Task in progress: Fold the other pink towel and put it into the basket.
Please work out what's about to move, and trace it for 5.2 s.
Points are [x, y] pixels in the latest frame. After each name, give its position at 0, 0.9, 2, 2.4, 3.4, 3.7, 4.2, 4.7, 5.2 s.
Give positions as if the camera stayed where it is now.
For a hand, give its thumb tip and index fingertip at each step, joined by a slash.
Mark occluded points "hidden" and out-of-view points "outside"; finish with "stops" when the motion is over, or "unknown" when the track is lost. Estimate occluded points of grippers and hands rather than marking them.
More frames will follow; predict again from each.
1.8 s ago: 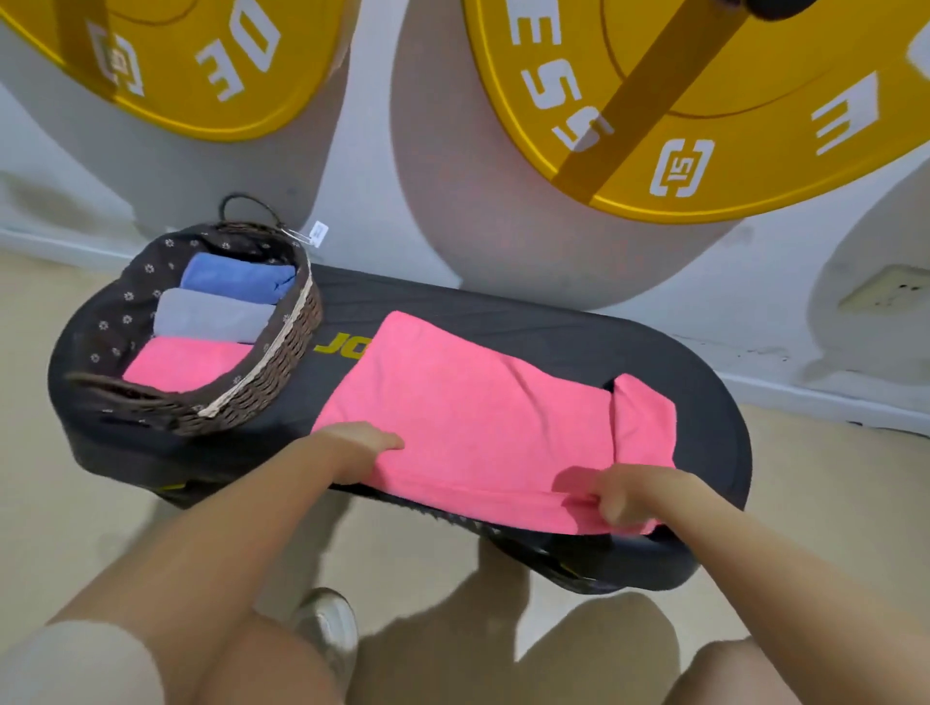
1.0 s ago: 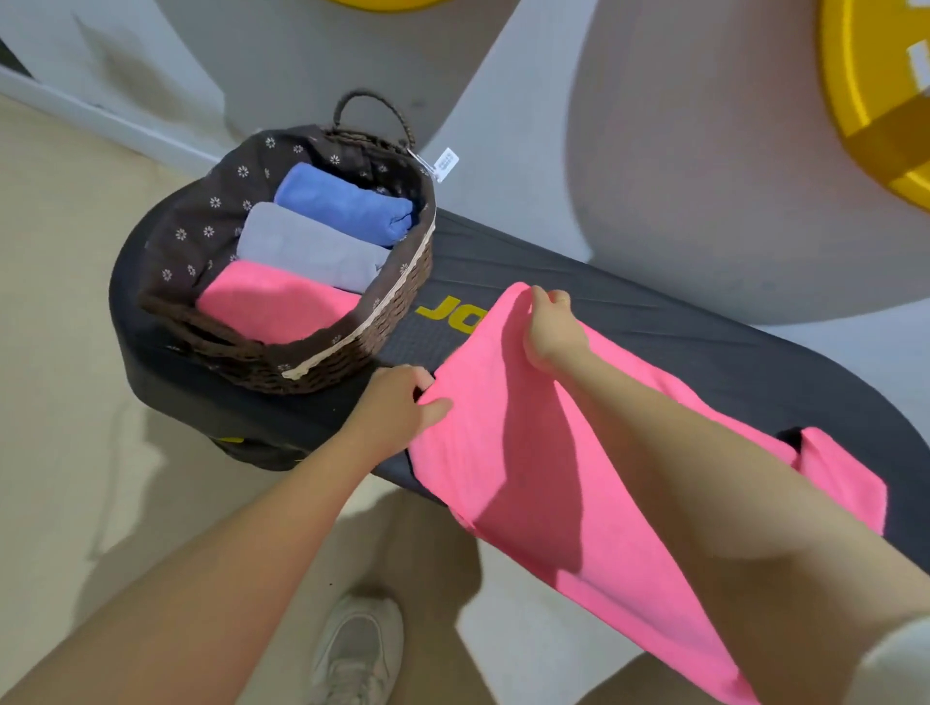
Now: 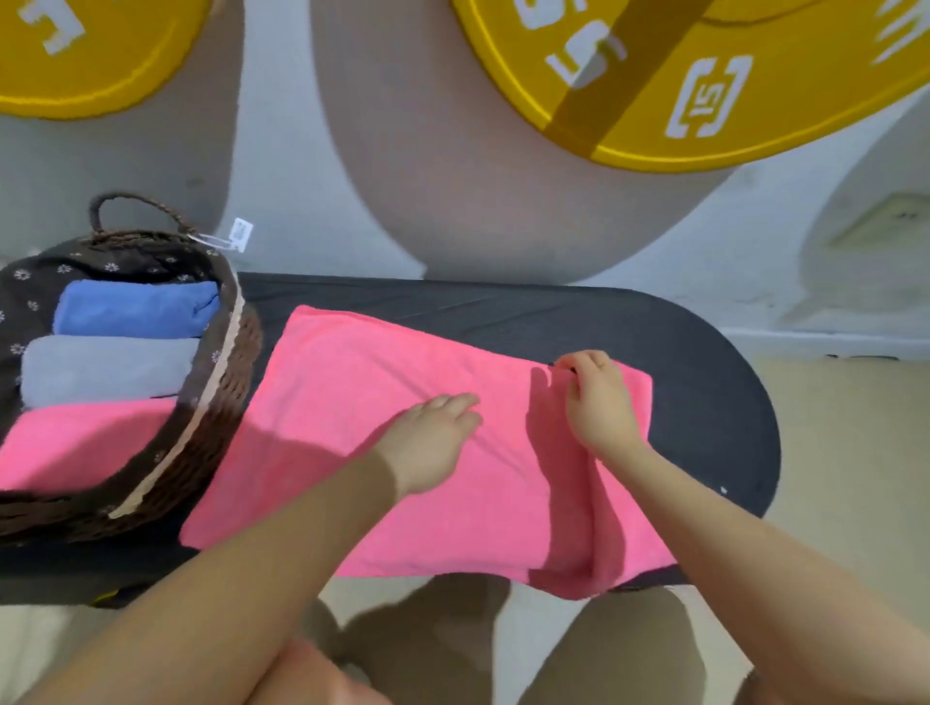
pink towel: [458, 480] [569, 469] [587, 403] [562, 465] [469, 431] [482, 434] [489, 427] [489, 429] [522, 418]
left hand: [447, 428]/[481, 403] [679, 325]/[679, 323] [732, 409]/[735, 367] [570, 414]/[572, 413] [318, 532]/[307, 555] [361, 506]/[350, 514] [408, 481]/[412, 480] [407, 465]/[406, 468] [421, 322]/[442, 326]
right hand: [572, 379]/[559, 375] [753, 447]/[755, 450] [782, 554]/[782, 539] [684, 453]/[670, 410] [373, 479]/[366, 484] [383, 493]/[373, 497] [425, 471]/[423, 475] [440, 473]/[396, 461] [547, 427]/[520, 403]

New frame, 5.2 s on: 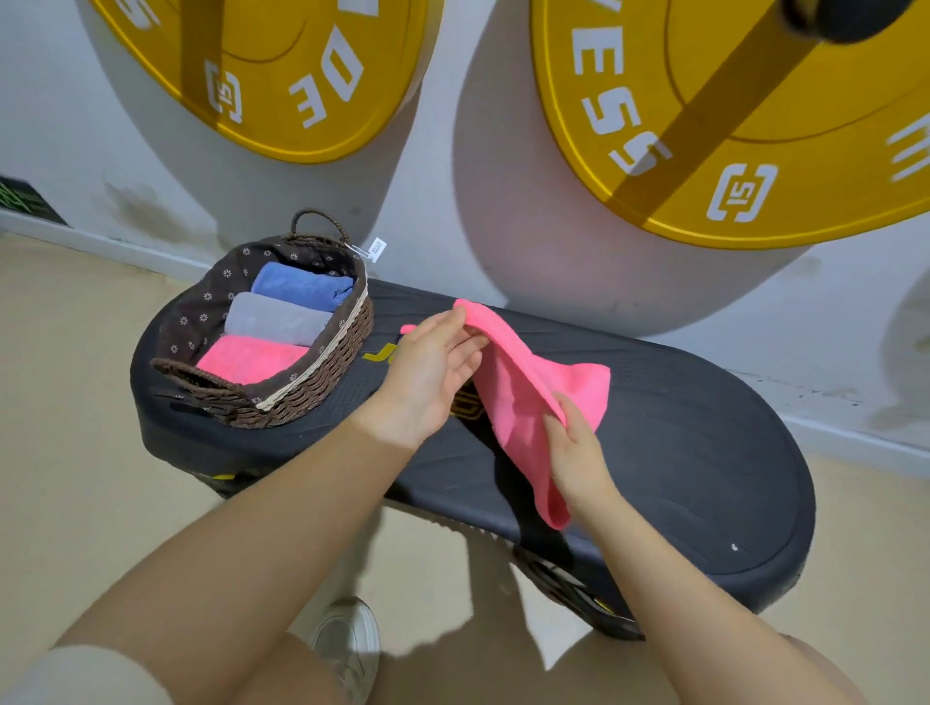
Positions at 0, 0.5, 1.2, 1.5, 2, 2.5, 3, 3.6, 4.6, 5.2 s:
pink towel: [526, 400] [605, 379] [644, 244] [586, 381] [575, 416] [580, 451] [575, 433] [573, 426] [562, 446] [574, 449]
left hand: [463, 310]/[474, 312] [471, 262]/[484, 261] [489, 212]/[501, 208] [455, 373]/[470, 368] [440, 448]/[440, 446] [462, 481]/[453, 472] [487, 372]/[493, 379] [495, 347]/[476, 341] [480, 391]/[460, 387] [537, 459]/[536, 421]
right hand: [550, 420]/[534, 399] [779, 369]/[808, 360] [822, 291]/[831, 260] [700, 445]/[694, 435] [672, 544]/[661, 530] [679, 516]/[663, 518] [684, 436]/[673, 443] [685, 411]/[689, 423] [668, 438]/[681, 456] [541, 439]/[545, 403]

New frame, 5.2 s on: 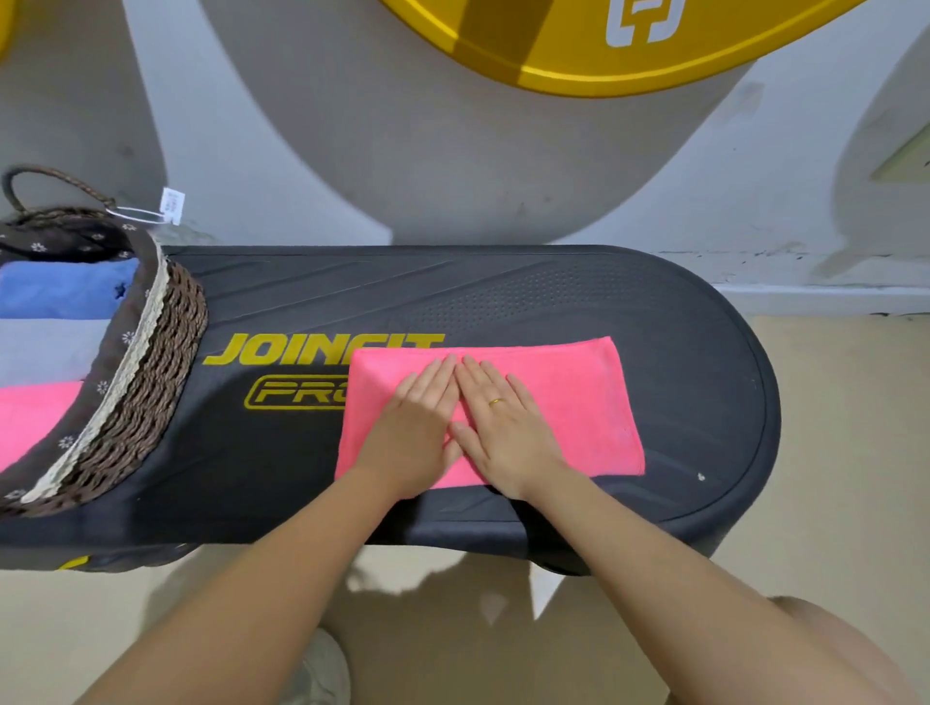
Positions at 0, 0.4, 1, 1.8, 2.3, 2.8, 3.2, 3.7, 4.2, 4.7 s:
pink towel: [501, 411] [497, 415] [496, 414] [416, 406] [413, 416] [408, 418] [452, 412] [450, 412] [400, 405] [395, 434]
left hand: [460, 436]/[453, 383] [457, 467]/[414, 361] [535, 451]/[521, 373] [407, 356]/[429, 369] [363, 383]/[362, 366] [359, 413]/[350, 396] [461, 445]/[457, 374] [459, 466]/[443, 362] [384, 365]/[374, 344] [427, 394]/[446, 377]
right hand: [454, 419]/[455, 364] [575, 395]/[603, 347] [600, 386]/[610, 406] [390, 426]/[416, 351] [445, 420]/[460, 369] [457, 394]/[458, 369] [489, 409]/[508, 366] [468, 400]/[485, 343] [371, 460]/[387, 380] [413, 471]/[378, 432]

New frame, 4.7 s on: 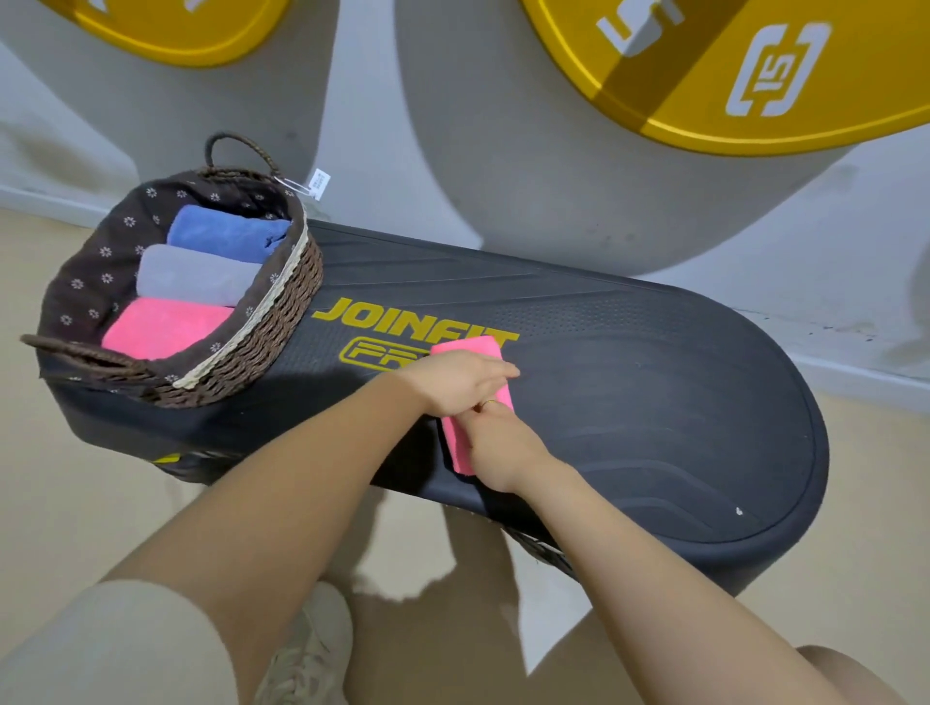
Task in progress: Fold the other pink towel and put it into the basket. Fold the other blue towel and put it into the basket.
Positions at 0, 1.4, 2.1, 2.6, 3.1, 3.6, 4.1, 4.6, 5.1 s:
pink towel: [471, 403] [309, 290] [226, 239] [222, 247] [210, 236] [202, 218] [202, 218] hidden hidden
left hand: [500, 377]/[517, 370] [271, 291]/[259, 178] [191, 226]/[185, 225] [187, 263]/[208, 268] [173, 243]/[201, 217] [353, 251]/[374, 247] unknown
right hand: [475, 442]/[448, 403] [335, 303]/[361, 271] [242, 221]/[272, 206] [240, 266]/[260, 280] [240, 249]/[249, 216] [432, 236]/[433, 260] unknown

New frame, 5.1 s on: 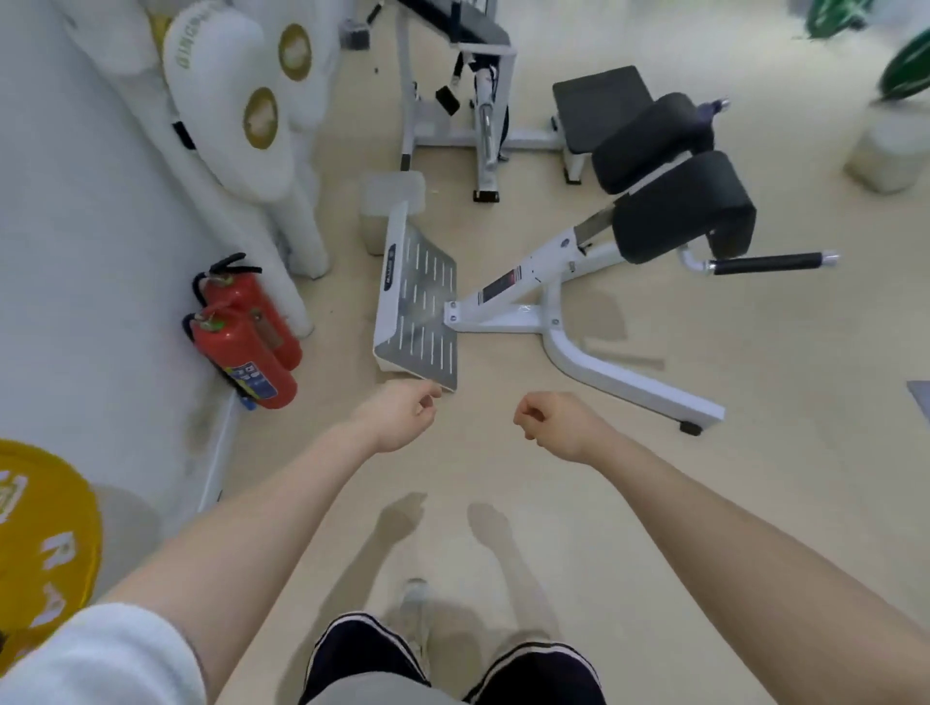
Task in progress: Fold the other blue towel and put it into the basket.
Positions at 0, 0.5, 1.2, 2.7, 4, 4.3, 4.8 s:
blue towel: hidden [710, 126] [710, 126] [709, 111] [872, 97] outside outside
left hand: [429, 400]/[438, 391] [654, 232]/[654, 233] [796, 138]/[796, 144] [709, 67]/[699, 73] [928, 61]/outside outside outside
right hand: [527, 413]/[519, 425] [733, 239]/[724, 249] [852, 142]/[841, 149] [707, 87]/[687, 92] outside outside outside

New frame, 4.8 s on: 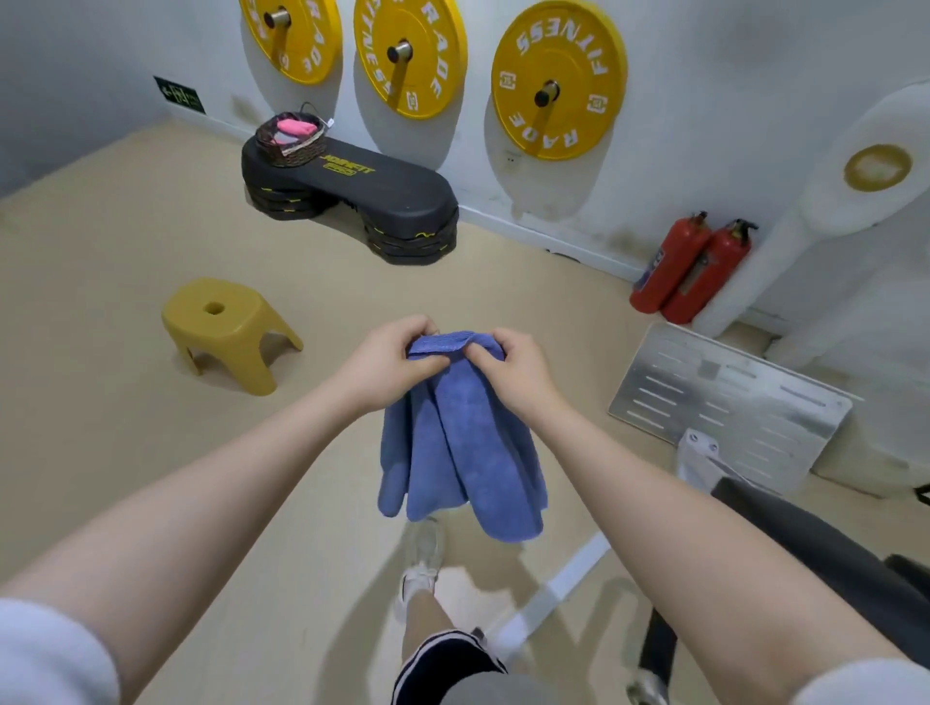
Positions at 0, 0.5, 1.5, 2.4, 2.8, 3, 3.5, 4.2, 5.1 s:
blue towel: [462, 433] [389, 162] [344, 50] [372, 135] [369, 154] [358, 169] [354, 182] [340, 179] [350, 189]
left hand: [443, 356]/[431, 355] [392, 129]/[372, 145] [333, 43]/[324, 42] [350, 101]/[357, 101] [339, 150]/[343, 160] [335, 172]/[333, 178] [332, 172]/[328, 170] [305, 169]/[302, 168] [323, 158]/[323, 159]
right hand: [469, 346]/[472, 367] [405, 125]/[408, 128] [368, 62]/[367, 58] [397, 116]/[397, 118] [380, 167]/[374, 171] [359, 182]/[364, 187] [336, 159]/[334, 161] [333, 157]/[330, 154] [350, 154]/[351, 157]

